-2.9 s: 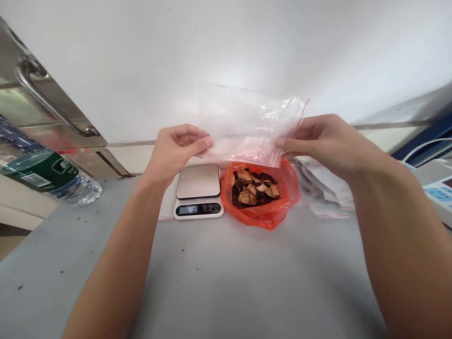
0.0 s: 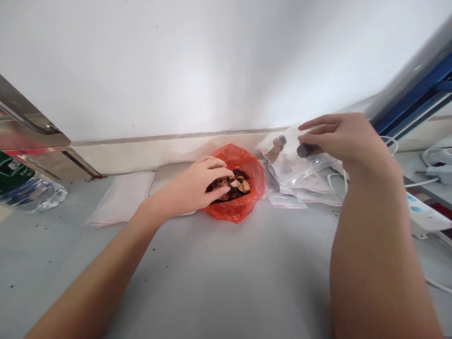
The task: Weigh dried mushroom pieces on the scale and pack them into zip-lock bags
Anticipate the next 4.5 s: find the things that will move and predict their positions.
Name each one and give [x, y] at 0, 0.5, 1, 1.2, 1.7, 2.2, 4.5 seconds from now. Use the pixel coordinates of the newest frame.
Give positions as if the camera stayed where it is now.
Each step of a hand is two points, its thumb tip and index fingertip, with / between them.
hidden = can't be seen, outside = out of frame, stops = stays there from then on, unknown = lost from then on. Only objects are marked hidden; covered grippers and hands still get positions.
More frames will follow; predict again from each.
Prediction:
clear zip-lock bag: [294, 158] [234, 172] [200, 163] [191, 160] [186, 176] [189, 173] [206, 136]
left hand: [230, 186]/[232, 189] [205, 142]/[206, 139] [173, 134]/[166, 128] [165, 137]/[159, 129] [198, 180]/[192, 191] [190, 173]/[183, 183] [176, 133]/[178, 128]
right hand: [298, 142]/[295, 137] [226, 148]/[227, 138] [207, 153]/[223, 161] [208, 164]/[225, 166] [184, 177]/[206, 178] [195, 183]/[210, 183] [231, 147]/[241, 150]

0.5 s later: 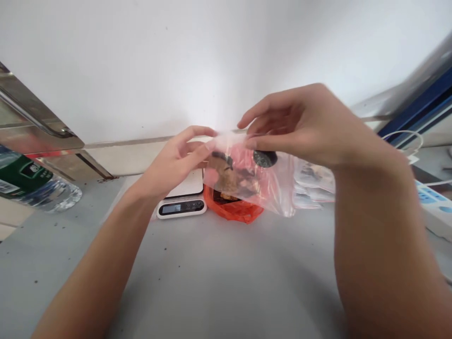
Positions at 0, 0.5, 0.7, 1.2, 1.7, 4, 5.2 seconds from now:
clear zip-lock bag: [249, 171] [212, 163] [202, 160] [198, 176] [200, 173] [218, 135] [129, 198]
left hand: [218, 141]/[218, 138] [184, 133]/[177, 128] [176, 137]/[170, 129] [210, 180]/[204, 191] [202, 172]/[195, 183] [187, 133]/[188, 127] [116, 183]/[114, 189]
right hand: [240, 146]/[241, 136] [219, 152]/[235, 159] [222, 163]/[237, 165] [196, 176]/[217, 178] [206, 182]/[222, 183] [243, 145]/[253, 148] [130, 216]/[130, 226]

